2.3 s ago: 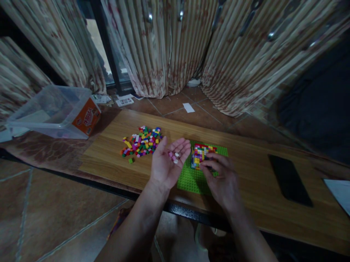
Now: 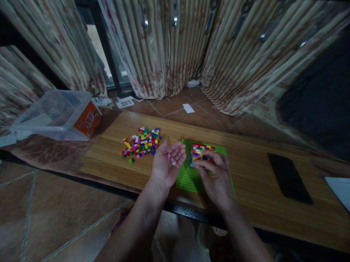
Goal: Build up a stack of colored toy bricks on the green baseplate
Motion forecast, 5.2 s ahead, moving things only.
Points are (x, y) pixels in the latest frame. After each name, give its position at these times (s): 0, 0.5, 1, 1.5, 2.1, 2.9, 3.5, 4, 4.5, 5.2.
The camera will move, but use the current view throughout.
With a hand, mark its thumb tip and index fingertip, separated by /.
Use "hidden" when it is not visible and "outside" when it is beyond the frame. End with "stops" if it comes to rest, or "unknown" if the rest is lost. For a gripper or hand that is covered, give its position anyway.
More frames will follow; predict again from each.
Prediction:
small white brick: (174, 163) (173, 163) (178, 162) (187, 164) (205, 156) (191, 160) (194, 163) hidden hidden hidden
left hand: (168, 141)/(180, 144) (168, 141)/(180, 144) (168, 138)/(185, 142) (177, 144)/(188, 142) (172, 147)/(179, 147) (190, 164)/(191, 165) (194, 163)/(192, 167) (194, 163)/(192, 167) (195, 158)/(190, 163) (163, 140)/(174, 141)
right hand: (198, 164)/(194, 163) (198, 163)/(196, 164) (198, 164)/(195, 160) (189, 166)/(185, 165) (209, 159)/(203, 157) (195, 166)/(190, 168) (200, 165)/(196, 165) (196, 161)/(197, 158) (195, 160)/(194, 162) (198, 166)/(195, 161)

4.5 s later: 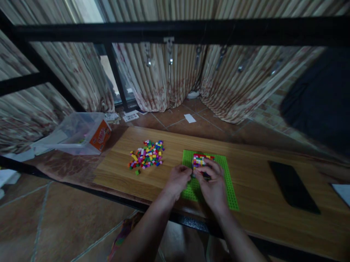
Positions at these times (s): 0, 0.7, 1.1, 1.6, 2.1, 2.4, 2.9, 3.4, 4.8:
handful of small toy bricks: hidden (172, 167) (160, 165) (144, 162) (128, 159) (133, 160) (136, 160) (143, 160) (148, 160)
left hand: (196, 167)/(191, 172) (166, 151)/(176, 152) (144, 150)/(148, 150) (121, 149)/(120, 146) (127, 148)/(126, 146) (132, 148)/(131, 146) (136, 147)/(135, 145) (142, 148)/(142, 146) (148, 150)/(148, 149)
right hand: (196, 169)/(195, 170) (198, 175)/(195, 170) (176, 176)/(173, 170) (165, 149)/(155, 143) (161, 152)/(156, 150) (163, 153)/(159, 152) (166, 153)/(162, 152) (169, 155)/(165, 153) (167, 152)/(163, 150)

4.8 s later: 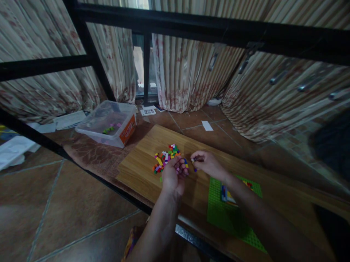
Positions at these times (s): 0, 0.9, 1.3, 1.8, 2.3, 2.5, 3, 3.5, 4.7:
handful of small toy bricks: (178, 170) (159, 162) (163, 164) (171, 165) (152, 163) (150, 163) (154, 163) (165, 163) (156, 163)
yellow brick: hidden (160, 167) (164, 169) (171, 171) (154, 168) (152, 167) (156, 168) (166, 169) (159, 169)
left hand: (180, 158)/(181, 157) (154, 153)/(157, 154) (161, 153)/(162, 154) (168, 154)/(172, 153) (150, 153)/(150, 153) (149, 152)/(148, 152) (152, 153)/(153, 153) (163, 152)/(166, 150) (155, 153)/(156, 152)
right hand: (195, 164)/(191, 160) (186, 169)/(180, 158) (189, 165)/(182, 161) (183, 163)/(177, 156) (173, 144)/(175, 139) (167, 148)/(169, 145) (178, 153)/(175, 154) (168, 160)/(165, 157) (198, 171)/(193, 171)

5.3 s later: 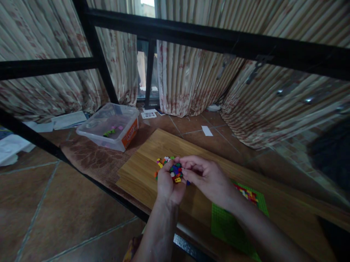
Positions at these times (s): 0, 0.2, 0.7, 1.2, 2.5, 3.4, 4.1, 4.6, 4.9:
handful of small toy bricks: (176, 172) (174, 172) (180, 172) (220, 194) (218, 185) stops
yellow brick: (178, 180) (176, 179) hidden hidden (220, 194) (227, 200) (233, 197) (240, 185) (237, 183)
left hand: (175, 160)/(178, 159) (172, 160)/(175, 159) (180, 162)/(182, 163) (224, 181)/(228, 182) (217, 172)/(221, 169) (215, 170)/(220, 168) (212, 169)/(218, 166) (216, 173)/(219, 170) (216, 173)/(219, 170)
right hand: (185, 172)/(179, 165) (196, 170)/(191, 164) (263, 188)/(259, 187) (239, 182)/(235, 181) (251, 191)/(244, 186) (229, 202)/(226, 203) (236, 199)/(233, 197) (246, 186)/(240, 185) (243, 185)/(238, 185)

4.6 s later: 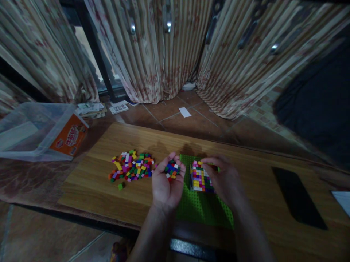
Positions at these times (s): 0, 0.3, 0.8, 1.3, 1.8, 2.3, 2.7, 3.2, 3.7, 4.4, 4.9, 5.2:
handful of small toy bricks: (172, 170) (173, 170) (173, 170) (175, 170) (179, 170) (184, 173) (185, 177) (190, 178) (184, 176) stops
small white brick: (176, 166) (177, 167) (177, 166) (179, 167) (184, 164) (190, 164) (195, 164) (194, 168) (211, 161) (203, 163) stops
small red brick: hidden hidden hidden hidden hidden hidden (191, 164) (191, 167) (187, 165) stops
left hand: (171, 159)/(172, 156) (172, 159)/(173, 155) (172, 159)/(174, 155) (174, 160)/(176, 156) (172, 157)/(179, 150) (180, 159)/(189, 153) (186, 162)/(189, 166) (193, 163)/(192, 173) (192, 164)/(189, 168) (188, 163)/(185, 166) (189, 163)/(186, 166) (191, 163)/(188, 167)
right hand: (204, 163)/(200, 163) (201, 163)/(198, 164) (202, 163)/(196, 164) (202, 162)/(195, 164) (205, 167)/(198, 164) (193, 169)/(187, 167) (197, 167)/(189, 165) (196, 169)/(190, 171) (213, 164)/(207, 157) (205, 163)/(201, 161) (204, 163)/(199, 162) (204, 164)/(199, 163)

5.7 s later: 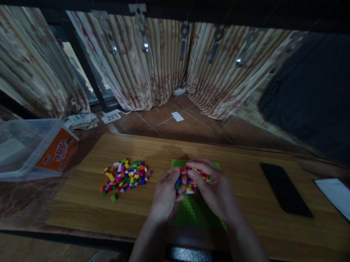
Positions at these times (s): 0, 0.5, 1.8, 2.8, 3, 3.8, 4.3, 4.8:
handful of small toy bricks: (178, 183) (182, 187) (177, 183) (178, 183) (174, 182) (174, 189) (171, 189) hidden
small red brick: (182, 170) hidden (197, 166) (197, 167) (196, 167) hidden hidden hidden
blue and green brick piece: hidden hidden hidden hidden hidden (174, 182) (178, 177) (187, 172)
left hand: (185, 169)/(184, 175) (188, 171)/(187, 179) (184, 168)/(183, 174) (184, 168)/(183, 174) (180, 168)/(181, 171) (175, 170)/(178, 169) (175, 170)/(177, 169) (185, 169)/(183, 176)
right hand: (190, 171)/(185, 166) (188, 174)/(181, 172) (197, 166)/(196, 165) (196, 167)/(195, 166) (196, 168)/(194, 166) (176, 186)/(170, 179) (178, 183)/(175, 177) (192, 171)/(183, 167)

